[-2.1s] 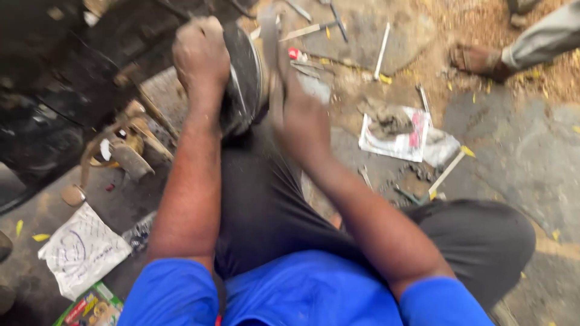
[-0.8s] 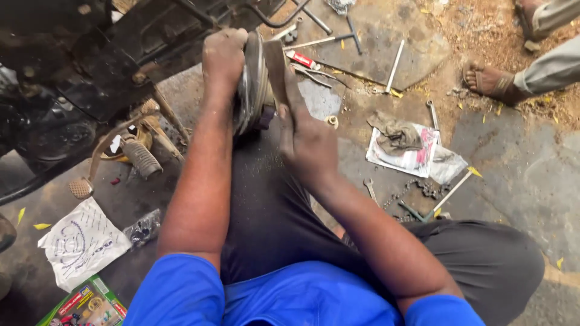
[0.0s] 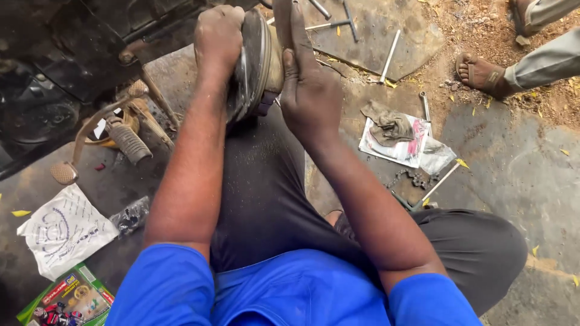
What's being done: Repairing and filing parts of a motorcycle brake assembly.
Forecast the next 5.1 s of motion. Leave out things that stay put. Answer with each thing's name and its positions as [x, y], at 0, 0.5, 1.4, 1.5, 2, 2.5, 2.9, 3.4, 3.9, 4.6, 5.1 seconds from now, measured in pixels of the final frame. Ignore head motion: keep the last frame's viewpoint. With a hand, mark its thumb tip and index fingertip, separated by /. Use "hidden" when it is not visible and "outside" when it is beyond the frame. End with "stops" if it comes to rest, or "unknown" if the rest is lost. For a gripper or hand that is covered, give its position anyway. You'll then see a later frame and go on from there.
round drum brake panel with brake shoes: [256, 65] [258, 59] [263, 64] [263, 66] [260, 66] [256, 69] [256, 70] [252, 66] [254, 68] [262, 78] [243, 86]
flat metal file: [285, 25] [279, 28] [284, 22] [287, 13] [290, 23] [269, 29] [274, 18] [269, 24] [268, 12] [286, 27] [282, 35]
left hand: [238, 21]/[240, 22] outside/[240, 12] [246, 13]/[253, 15] [247, 5]/[255, 22] [243, 5]/[245, 15] [237, 3]/[242, 21] [241, 8]/[246, 12] [233, 1]/[237, 16] outside/[237, 16] [241, 15]/[240, 20] [229, 19]/[238, 32]
right hand: [288, 62]/[296, 26] [288, 59]/[296, 20] [293, 59]/[299, 17] [293, 48]/[302, 4] [298, 56]/[305, 18] [284, 65]/[286, 28] [286, 55]/[290, 13] [286, 56]/[287, 14] [283, 47]/[285, 6] [293, 70]/[296, 35] [286, 74]/[293, 26]

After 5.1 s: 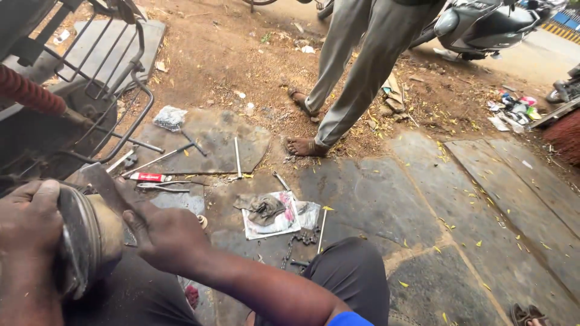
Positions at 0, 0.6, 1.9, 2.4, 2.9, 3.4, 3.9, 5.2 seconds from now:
round drum brake panel with brake shoes: [89, 240] [84, 234] [85, 215] [83, 214] [89, 215] [93, 214] [107, 218] [96, 223]
flat metal file: [109, 188] [177, 174] [86, 191] [77, 190] [92, 197] [97, 175] [95, 219] [109, 188]
left hand: [50, 187]/[67, 194] [41, 193]/[39, 194] [45, 170]/[59, 177] [41, 170]/[58, 178] [44, 168]/[54, 174] [47, 168]/[61, 177] [67, 178]/[70, 175] [58, 170]/[71, 183]
right hand: [124, 216]/[118, 177] [178, 209]/[172, 194] [110, 235]/[103, 193] [104, 231]/[93, 199] [107, 225]/[108, 185] [116, 218]/[110, 184] [117, 240]/[108, 210] [133, 217]/[126, 183]

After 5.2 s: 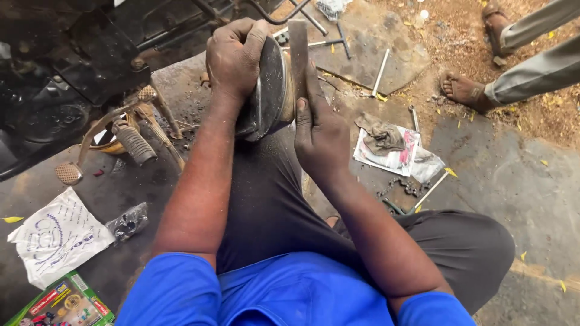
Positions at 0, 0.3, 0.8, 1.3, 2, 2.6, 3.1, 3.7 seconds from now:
flat metal file: [299, 58] [295, 70] [301, 41] [300, 46] [306, 47] [305, 58] [295, 71] [292, 77]
left hand: [263, 21]/[263, 41] [258, 23]/[259, 30] [259, 24]/[258, 35] [261, 24]/[261, 39] [257, 19]/[255, 38] [248, 28]/[246, 44] [244, 28]/[249, 31] [257, 34]/[264, 32]
right hand: [306, 97]/[315, 59] [298, 105]/[310, 75] [302, 85]/[314, 46] [301, 90]/[310, 57] [300, 87]/[312, 52] [295, 97]/[311, 65] [293, 104]/[312, 72] [297, 106]/[311, 75]

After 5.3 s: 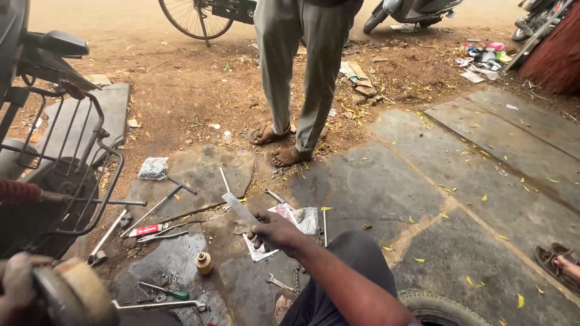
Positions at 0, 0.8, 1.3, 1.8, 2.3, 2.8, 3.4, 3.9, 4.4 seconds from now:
round drum brake panel with brake shoes: [74, 294] [207, 244] [210, 236] [214, 244] [217, 251] [216, 236] [220, 234] [238, 211] [228, 251]
flat metal file: [243, 212] hidden hidden hidden hidden hidden [247, 209] [257, 202] [243, 258]
left hand: [15, 266]/[34, 268] [195, 193]/[201, 201] [196, 200]/[202, 208] [197, 200]/[202, 207] [196, 200]/[203, 208] [177, 190]/[196, 202] [197, 198]/[193, 186] [177, 191]/[229, 187] [221, 194]/[244, 219]
right hand: [253, 230]/[246, 221] [223, 234]/[222, 238] unknown

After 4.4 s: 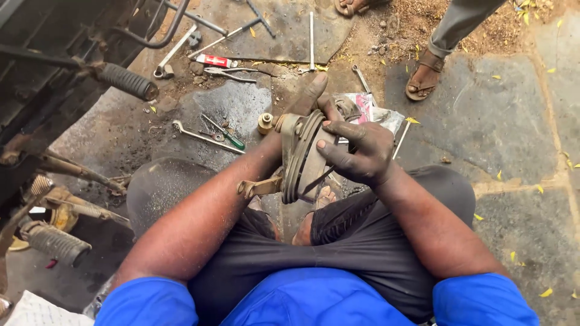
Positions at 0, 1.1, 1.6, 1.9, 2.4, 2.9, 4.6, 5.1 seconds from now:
round drum brake panel with brake shoes: [304, 156] hidden [128, 162] [132, 139] [137, 115] [143, 113] [145, 114] [142, 120]
flat metal file: [322, 177] [362, 85] [296, 130] [311, 127] [310, 124] [308, 128] [466, 76] [508, 93]
right hand: [322, 149]/[318, 148] [353, 94]/[359, 91] [308, 149]/[310, 125] [320, 145]/[323, 121] [318, 140]/[320, 118] [316, 144]/[317, 123] [441, 89]/[505, 61] [482, 105]/outside

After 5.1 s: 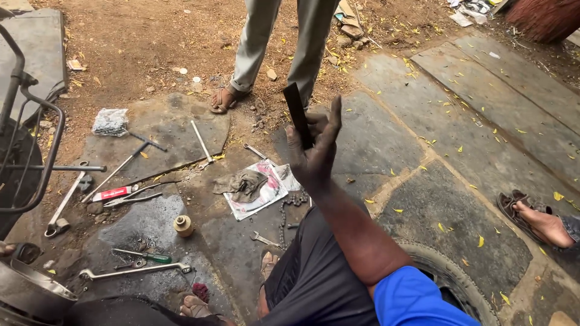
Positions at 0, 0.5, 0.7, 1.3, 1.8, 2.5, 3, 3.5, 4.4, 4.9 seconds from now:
round drum brake panel with brake shoes: [11, 290] [8, 299] [12, 297] [16, 296] [15, 295] [19, 291] [15, 279] [7, 289] [7, 253] outside
flat metal file: [298, 116] [293, 118] [291, 124] [276, 141] [252, 162] [251, 140] [251, 152] [248, 147] [263, 165] [184, 146]
right hand: [293, 129]/[340, 100] [289, 130]/[338, 99] [284, 134]/[334, 101] [272, 152]/[317, 120] [253, 174]/[291, 133] [254, 151]/[264, 127] [244, 164]/[262, 128] [248, 161]/[264, 124] [246, 129]/[248, 109] [189, 162]/[182, 134]

